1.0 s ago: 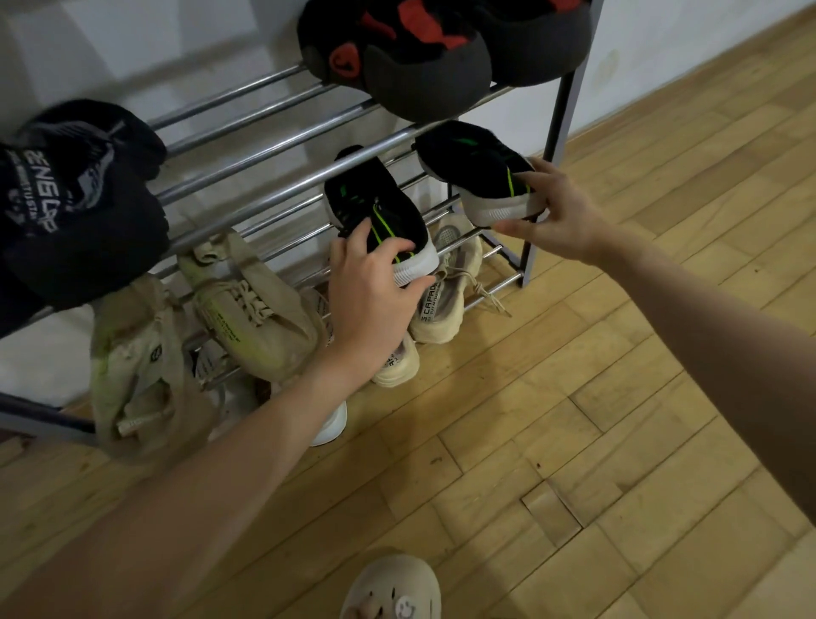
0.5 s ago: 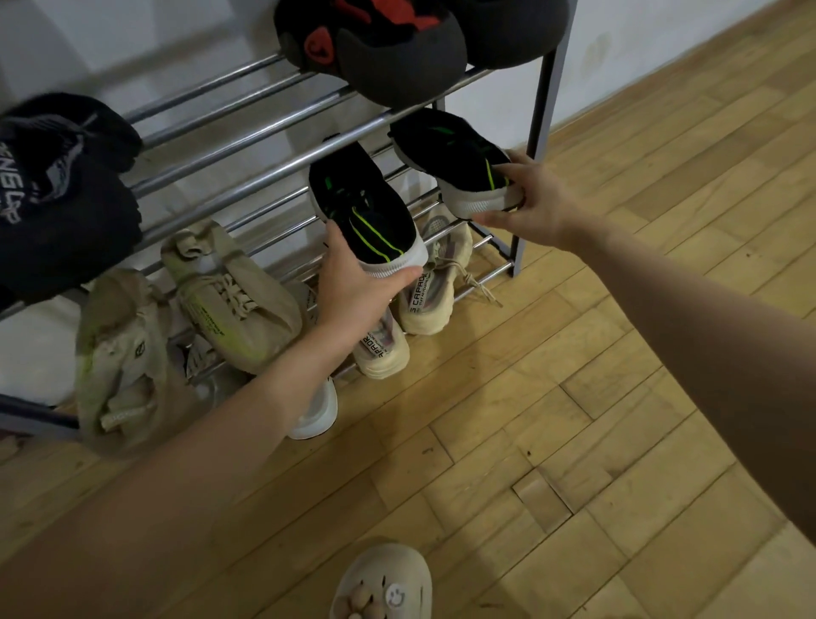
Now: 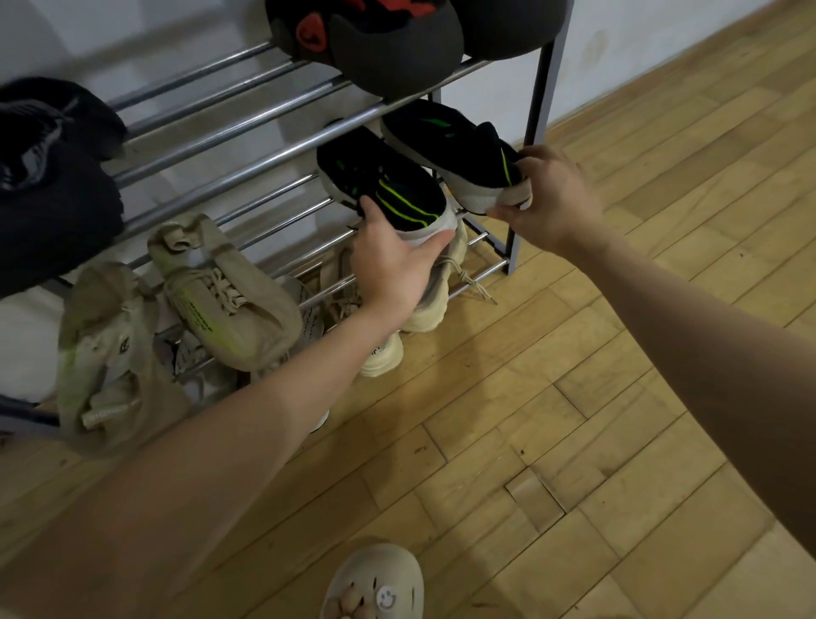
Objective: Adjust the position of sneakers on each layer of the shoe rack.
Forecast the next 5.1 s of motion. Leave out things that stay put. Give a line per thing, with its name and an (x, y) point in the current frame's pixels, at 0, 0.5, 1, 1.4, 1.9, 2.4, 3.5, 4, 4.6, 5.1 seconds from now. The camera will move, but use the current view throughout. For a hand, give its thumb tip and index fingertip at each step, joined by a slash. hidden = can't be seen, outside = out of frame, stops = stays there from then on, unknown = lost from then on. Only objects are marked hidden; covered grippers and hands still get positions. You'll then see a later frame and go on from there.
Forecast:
beige sneaker with lime accent: (224, 294) (224, 294) (224, 294) (265, 279) (357, 334) (258, 307) (246, 305) (207, 290) (197, 298) (189, 306)
beige sneaker with lime accent: (112, 357) (112, 357) (112, 357) (112, 357) (112, 357) (112, 357) (112, 357) (112, 357) (104, 358) (90, 336)
left hand: (453, 225)/(375, 200) (424, 249)/(385, 203) (163, 369)/(161, 342) (195, 359)/(196, 348) (188, 339)/(264, 354) (181, 382)/(211, 358) (204, 387)/(207, 360) (202, 362)/(183, 348) (167, 443)/(124, 407) (127, 392)/(100, 374)
right hand: (490, 201)/(507, 165) (481, 256)/(502, 204) (269, 346)/(294, 329) (341, 279)/(328, 290) (454, 239)/(436, 246) (296, 318)/(289, 320) (262, 348)/(255, 325) (242, 325)/(261, 282) (218, 278)/(214, 264) (214, 283)/(202, 274)

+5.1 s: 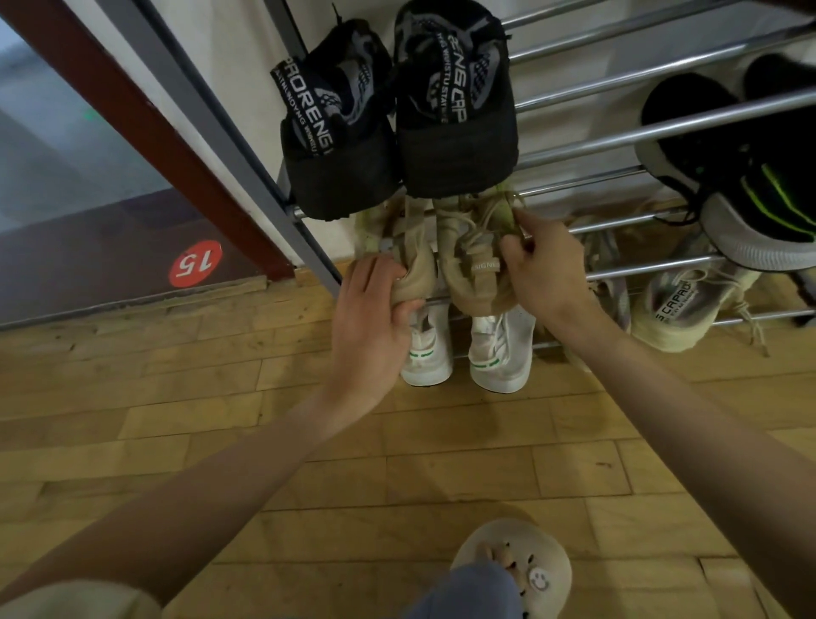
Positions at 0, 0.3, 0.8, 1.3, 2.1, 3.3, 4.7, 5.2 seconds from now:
white sneaker with green heel stripes: (427, 345) (427, 345) (427, 345) (432, 343) (429, 343) (435, 329) stops
white sneaker with green heel stripes: (502, 345) (502, 345) (502, 345) (508, 320) (482, 328) (481, 299) stops
cream sneaker with lettered tongue: (602, 281) (602, 281) (602, 281) (602, 281) (602, 281) (600, 299) (687, 276) (696, 286)
cream sneaker with lettered tongue: (689, 296) (689, 296) (689, 296) (689, 296) (689, 296) (719, 297) (780, 286) (787, 290)
left hand: (411, 300)/(400, 279) (406, 315)/(402, 280) (426, 319)/(410, 278) (432, 385)/(426, 328) (432, 376)/(430, 331) (593, 349)/(582, 350) (706, 298)/(684, 324) (668, 373)/(657, 389)
right hand: (508, 232)/(494, 218) (497, 223)/(488, 226) (546, 301)/(537, 288) (506, 359)/(514, 356) (495, 335)/(502, 336) (759, 325)/(751, 312) (769, 310)/outside (783, 369)/outside

